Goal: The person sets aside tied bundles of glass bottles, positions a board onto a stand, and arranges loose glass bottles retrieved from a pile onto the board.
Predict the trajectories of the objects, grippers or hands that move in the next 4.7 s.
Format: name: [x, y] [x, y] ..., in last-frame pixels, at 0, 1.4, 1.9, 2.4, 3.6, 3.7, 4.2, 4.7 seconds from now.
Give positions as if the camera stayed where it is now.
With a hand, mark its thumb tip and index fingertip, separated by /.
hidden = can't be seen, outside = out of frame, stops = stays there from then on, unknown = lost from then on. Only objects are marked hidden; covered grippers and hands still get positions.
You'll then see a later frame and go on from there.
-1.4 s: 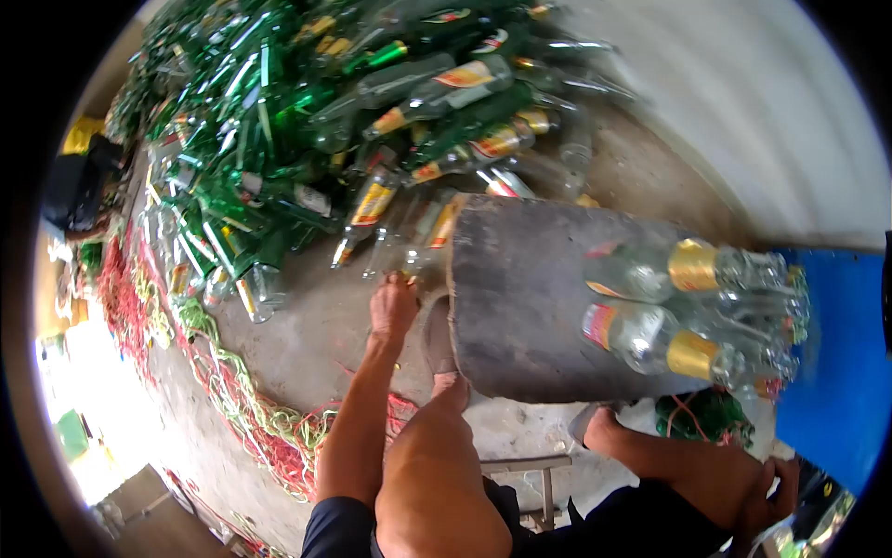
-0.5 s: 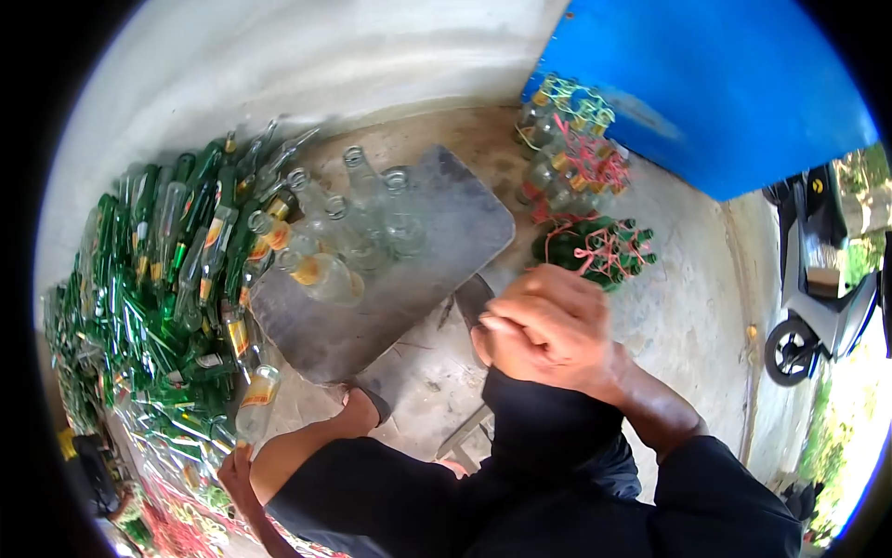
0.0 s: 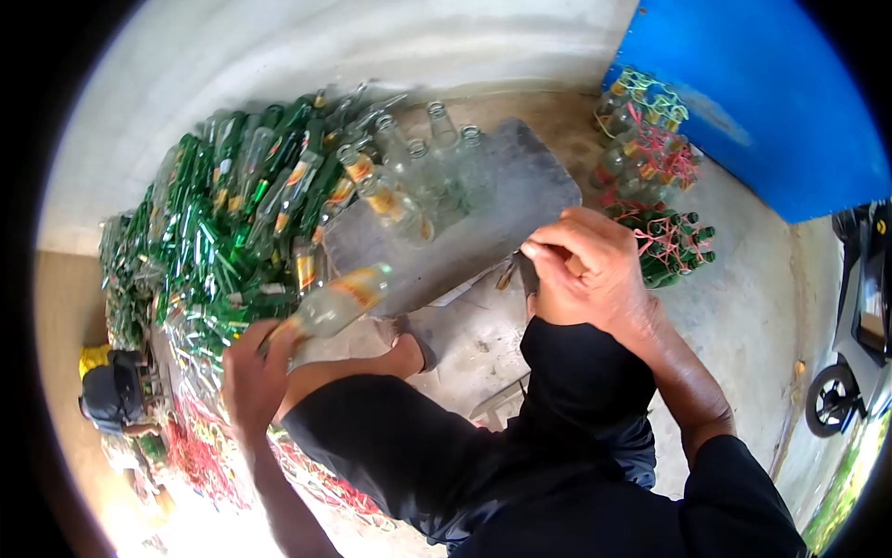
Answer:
clear glass bottle with gold neck foil and red-yellow label: [339, 303] [483, 215] [491, 210] [491, 209] stops
left hand: [285, 331]/[283, 328] [389, 219]/[388, 220] [356, 223]/[356, 225] [344, 229]/[344, 228] [268, 307]/[270, 308] [266, 309]/[268, 310] [256, 328]/[258, 326] [270, 332]/[274, 327]
right hand: [536, 247]/[545, 246] [478, 217]/[489, 197] [491, 209]/[499, 194] [495, 204]/[496, 194] [525, 293]/[525, 286] [522, 295]/[523, 286] [577, 253]/[570, 244] [611, 237]/[606, 228]

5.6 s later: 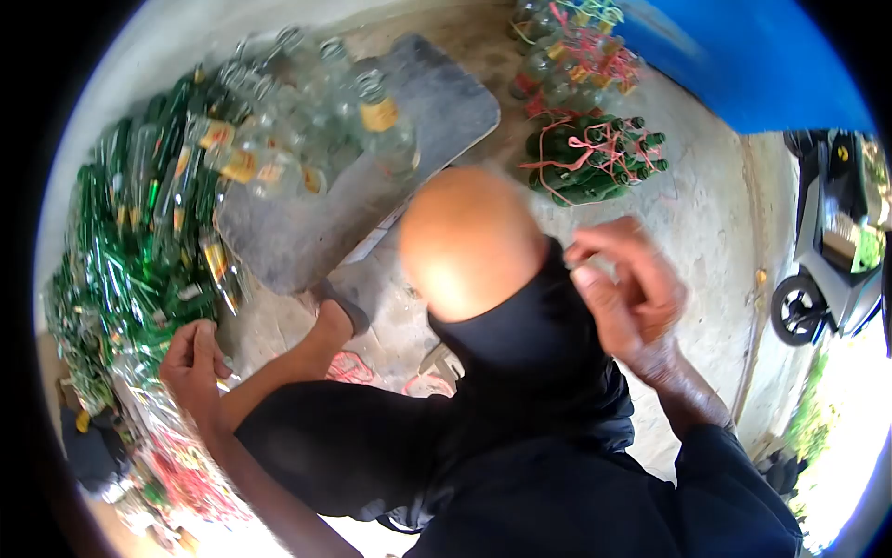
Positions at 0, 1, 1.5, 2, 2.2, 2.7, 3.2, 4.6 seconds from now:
left hand: [203, 325]/[208, 324] [207, 301]/[211, 305] [162, 384]/[167, 381] [248, 397]/[252, 395] [272, 395]/[276, 393] [287, 388]/[293, 385] [258, 348]/[269, 344] [267, 361]/[273, 354]
right hand: [583, 268]/[579, 233] [558, 360]/[564, 325] [580, 245]/[561, 197] [459, 247]/[440, 224] [468, 227]/[451, 198] [430, 234]/[418, 208] [499, 198]/[496, 179] [431, 198]/[430, 189]

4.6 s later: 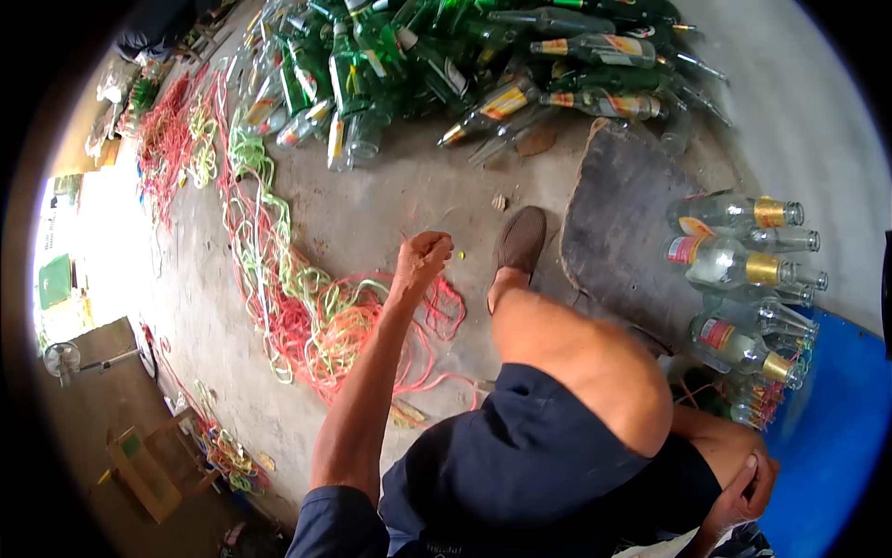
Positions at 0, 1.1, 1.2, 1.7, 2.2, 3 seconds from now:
left hand: [446, 241]/[451, 241] [511, 145]/[508, 130] [534, 131]/[531, 114] [558, 111]/[540, 92] [558, 106]/[545, 91] [563, 122]/[556, 108]
right hand: [756, 459]/[757, 454] [754, 438]/[760, 441] [754, 433]/[760, 437] [757, 424]/[763, 428] [758, 415]/[764, 419] [756, 418]/[764, 421]

